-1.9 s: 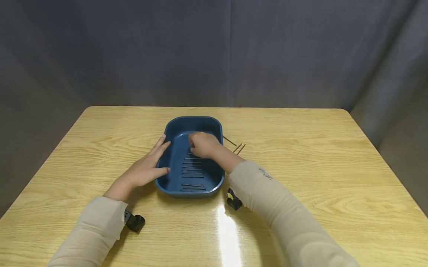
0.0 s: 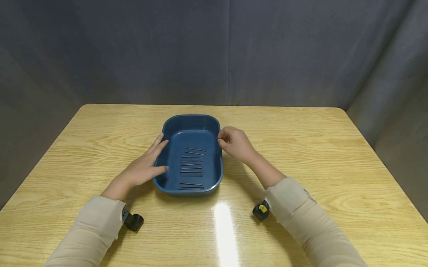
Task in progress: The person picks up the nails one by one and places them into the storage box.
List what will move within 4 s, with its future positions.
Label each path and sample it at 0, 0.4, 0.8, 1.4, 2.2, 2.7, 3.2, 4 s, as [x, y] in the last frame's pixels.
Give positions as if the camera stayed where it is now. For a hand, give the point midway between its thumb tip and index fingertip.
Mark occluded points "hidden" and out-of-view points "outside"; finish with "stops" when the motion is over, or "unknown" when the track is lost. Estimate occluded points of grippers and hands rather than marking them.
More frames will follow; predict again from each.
long dark nail: hidden hidden hidden [236, 152] [238, 152] [241, 145] [240, 142] [227, 137]
right hand: [220, 140] [226, 142] [231, 145] [239, 148] [242, 150] [243, 150] [242, 148] [228, 138]

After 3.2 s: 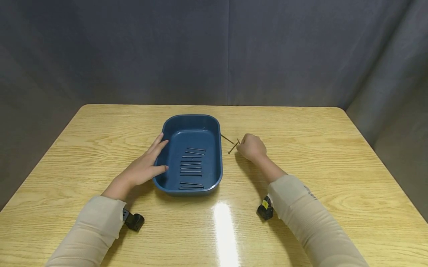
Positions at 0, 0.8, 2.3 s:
long dark nail: [239, 142] [227, 137] [214, 129]
right hand: [242, 148] [227, 137] [218, 129]

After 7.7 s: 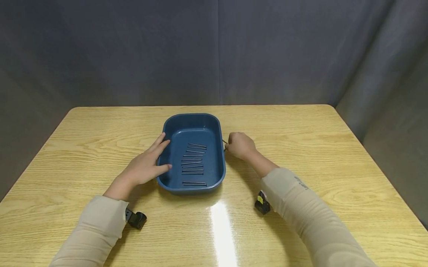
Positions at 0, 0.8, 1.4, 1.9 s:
long dark nail: [226, 148] [228, 149] [233, 142] [230, 132]
right hand: [229, 145] [233, 148] [237, 148] [233, 137]

